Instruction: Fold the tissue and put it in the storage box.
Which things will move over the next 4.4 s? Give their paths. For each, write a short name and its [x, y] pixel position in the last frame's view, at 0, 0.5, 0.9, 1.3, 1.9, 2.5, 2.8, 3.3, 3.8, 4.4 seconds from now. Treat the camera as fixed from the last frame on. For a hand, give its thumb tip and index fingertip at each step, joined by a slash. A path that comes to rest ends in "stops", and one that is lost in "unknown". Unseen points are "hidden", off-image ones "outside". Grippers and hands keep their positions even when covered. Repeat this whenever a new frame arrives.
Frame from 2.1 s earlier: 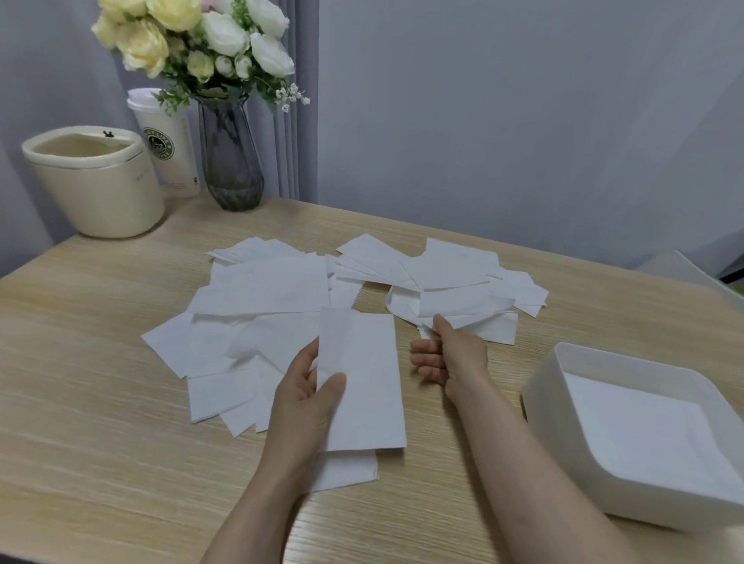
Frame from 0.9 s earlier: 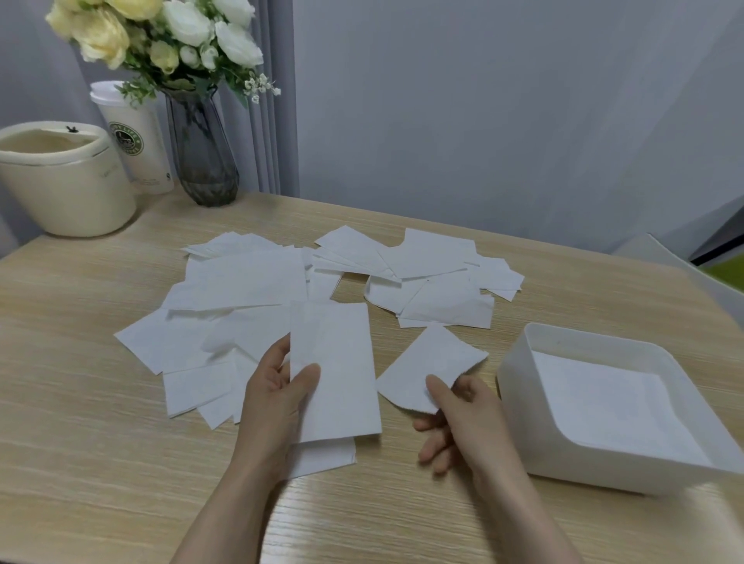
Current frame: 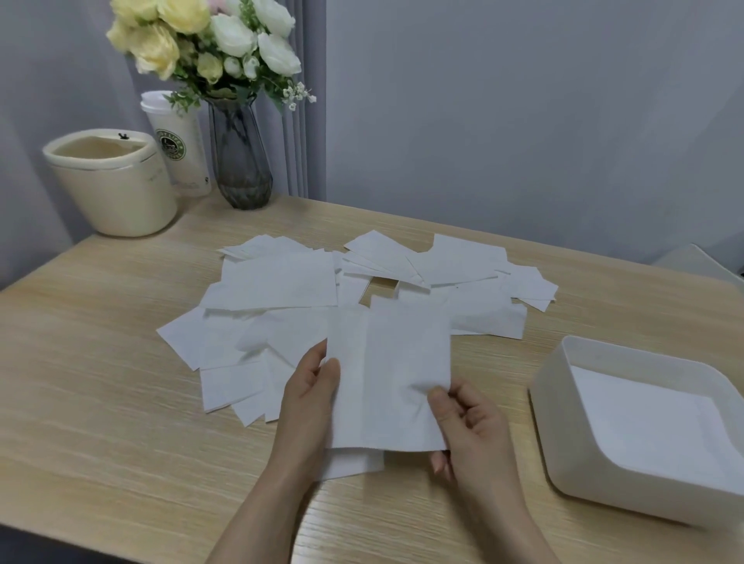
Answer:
white folded tissue: [407, 374] [373, 383] [371, 385] [371, 385] [369, 378] [401, 356] [435, 362] [563, 368] [653, 401] [652, 422]
left hand: [334, 362]/[348, 340] [331, 356]/[347, 340] [340, 356]/[356, 341] [346, 361]/[354, 340] [337, 357]/[348, 339] [374, 363]/[361, 328] [393, 363]/[383, 313] [528, 384]/[526, 342] [630, 410]/[632, 380] [637, 414]/[618, 421]
right hand: [431, 391]/[418, 394] [400, 394]/[386, 405] [398, 395]/[385, 405] [398, 395]/[387, 410] [388, 409]/[407, 373] [445, 414]/[440, 384] [496, 400]/[485, 377] [656, 389]/[651, 365] outside outside/[727, 435]

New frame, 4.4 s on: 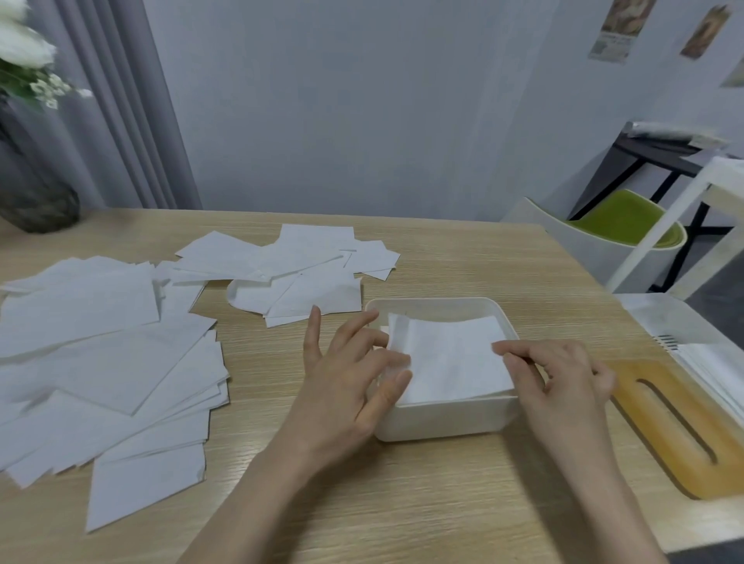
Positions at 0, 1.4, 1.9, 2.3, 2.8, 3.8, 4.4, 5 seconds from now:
white folded tissue: [126, 361] [126, 361] [126, 361] [126, 361] [126, 361] [146, 349] [225, 365] [213, 363]
left hand: [401, 357]/[411, 366] [398, 366]/[389, 386] [318, 378]/[336, 360] [200, 389]/[220, 369] [125, 387]/[128, 342] [100, 388]/[119, 359] [104, 389]/[124, 361] [126, 377]/[135, 353]
right hand: [507, 359]/[491, 353] [474, 370]/[466, 408] [380, 400]/[366, 387] [249, 456]/[253, 425] [244, 440]/[257, 432] [144, 345]/[163, 363] [249, 360]/[232, 355] [232, 368]/[219, 370]

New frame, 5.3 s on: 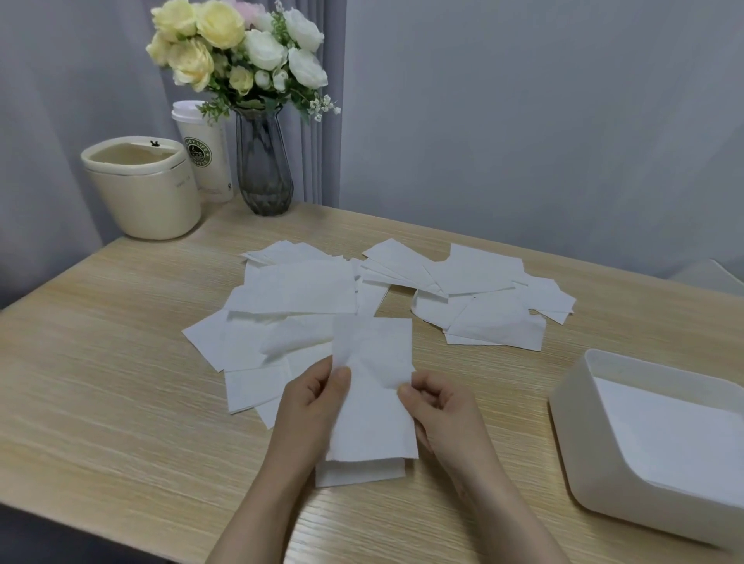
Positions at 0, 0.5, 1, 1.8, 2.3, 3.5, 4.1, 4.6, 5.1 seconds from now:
white folded tissue: [372, 388] [338, 377] [337, 374] [370, 375] [374, 386] hidden hidden hidden hidden
white folded tissue: hidden [395, 364] [401, 367] [448, 449] [441, 458] [387, 386] [381, 392] [381, 393] [366, 382]
left hand: [347, 369]/[366, 373] [308, 364]/[328, 357] [302, 361]/[320, 363] [330, 360]/[351, 359] [339, 368]/[360, 366] [344, 364]/[368, 356] [338, 358]/[364, 350] [354, 370]/[366, 355] [332, 364]/[347, 351]
right hand: [400, 390]/[390, 395] [429, 370]/[426, 354] [407, 379]/[412, 360] [495, 471]/[522, 508] [444, 420]/[459, 405] [425, 398]/[419, 408] [415, 401]/[409, 414] [416, 401]/[410, 412] [470, 402]/[464, 381]

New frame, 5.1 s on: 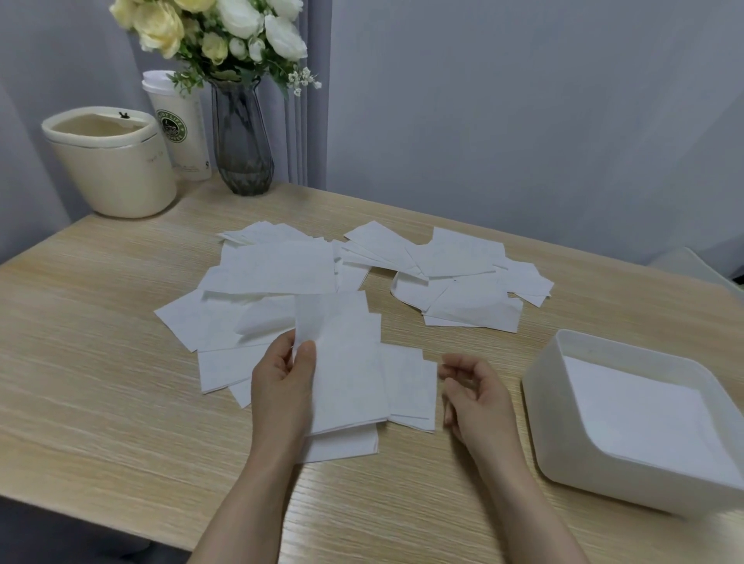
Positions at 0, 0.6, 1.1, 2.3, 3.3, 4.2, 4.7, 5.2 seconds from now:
white folded tissue: [403, 379] [404, 389] [406, 391] [438, 410] [456, 372] [355, 367] stops
left hand: [308, 343]/[322, 331] [307, 344]/[324, 335] [307, 343]/[323, 336] [309, 343]/[324, 336] [319, 346]/[332, 335] [313, 346]/[339, 339] [316, 337]/[341, 339] [319, 345]/[335, 331]
right hand: [445, 381]/[440, 361] [401, 374]/[406, 352] [398, 370]/[400, 353] [455, 413]/[468, 400] [480, 382]/[470, 387] [399, 383]/[393, 382] [393, 384]/[388, 382] [393, 384]/[396, 357]

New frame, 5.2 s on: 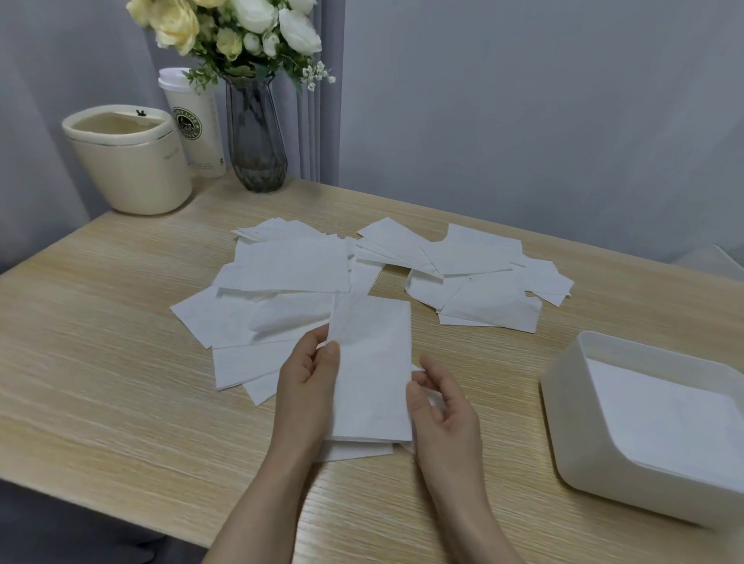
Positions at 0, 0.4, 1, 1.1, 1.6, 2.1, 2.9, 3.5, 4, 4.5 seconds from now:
white folded tissue: [371, 369] [384, 374] [374, 357] [386, 363] [420, 354] [567, 364] [680, 422] stops
left hand: [333, 344]/[349, 330] [364, 352]/[373, 331] [354, 359]/[345, 328] [366, 365]/[356, 333] [381, 362]/[378, 327] [534, 379]/[530, 332] [644, 406]/[646, 394] [643, 404]/[611, 429] [652, 414]/[644, 392] [426, 368]/[436, 348]
right hand: [407, 384]/[411, 357] [410, 387]/[403, 354] [398, 419]/[431, 364] [400, 417]/[411, 377] [474, 381]/[473, 352] [640, 380]/[633, 368] outside/[731, 428] [738, 450]/[696, 460] [724, 448]/[682, 431] [544, 420]/[521, 402]

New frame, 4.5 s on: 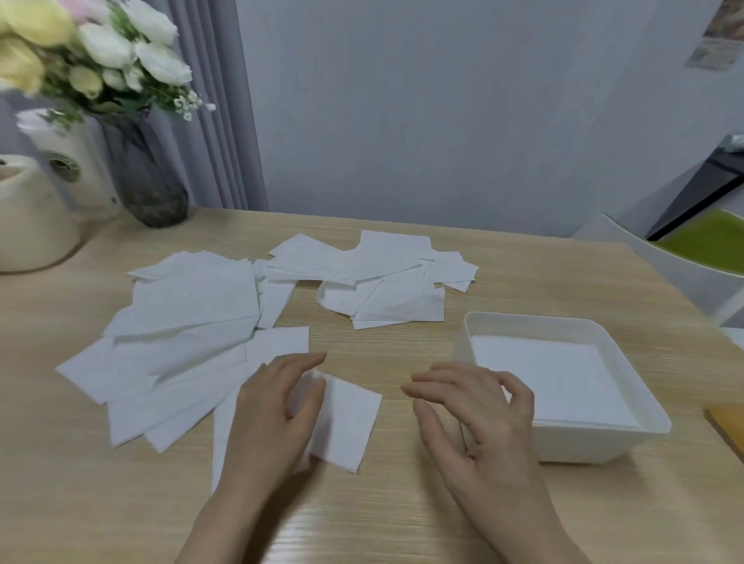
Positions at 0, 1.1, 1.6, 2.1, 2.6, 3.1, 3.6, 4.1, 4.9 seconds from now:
white folded tissue: [334, 419] [331, 402] [345, 382] [334, 372] [302, 378] [244, 378] [245, 378] [248, 378] [285, 374]
white folded tissue: [277, 347] [277, 347] [277, 347] [277, 347] [277, 347] [277, 347] [280, 365] [324, 390] [360, 367]
white folded tissue: [262, 465] [262, 465] [262, 465] [262, 465] [262, 465] [262, 465] [262, 465] [331, 473] [351, 472]
left hand: [320, 378]/[333, 356] [269, 394]/[281, 362] [300, 374]/[300, 347] [307, 377]/[294, 345] [283, 372]/[285, 352] [220, 376]/[228, 359] [221, 375]/[231, 358] [222, 376]/[233, 360] [250, 371]/[269, 355]
right hand: [419, 404]/[401, 392] [363, 390]/[357, 407] [385, 390]/[368, 386] [355, 403]/[353, 387] [344, 408]/[337, 395] [316, 385]/[325, 362] [284, 385]/[299, 402] [357, 402]/[371, 411] [400, 371]/[399, 373]

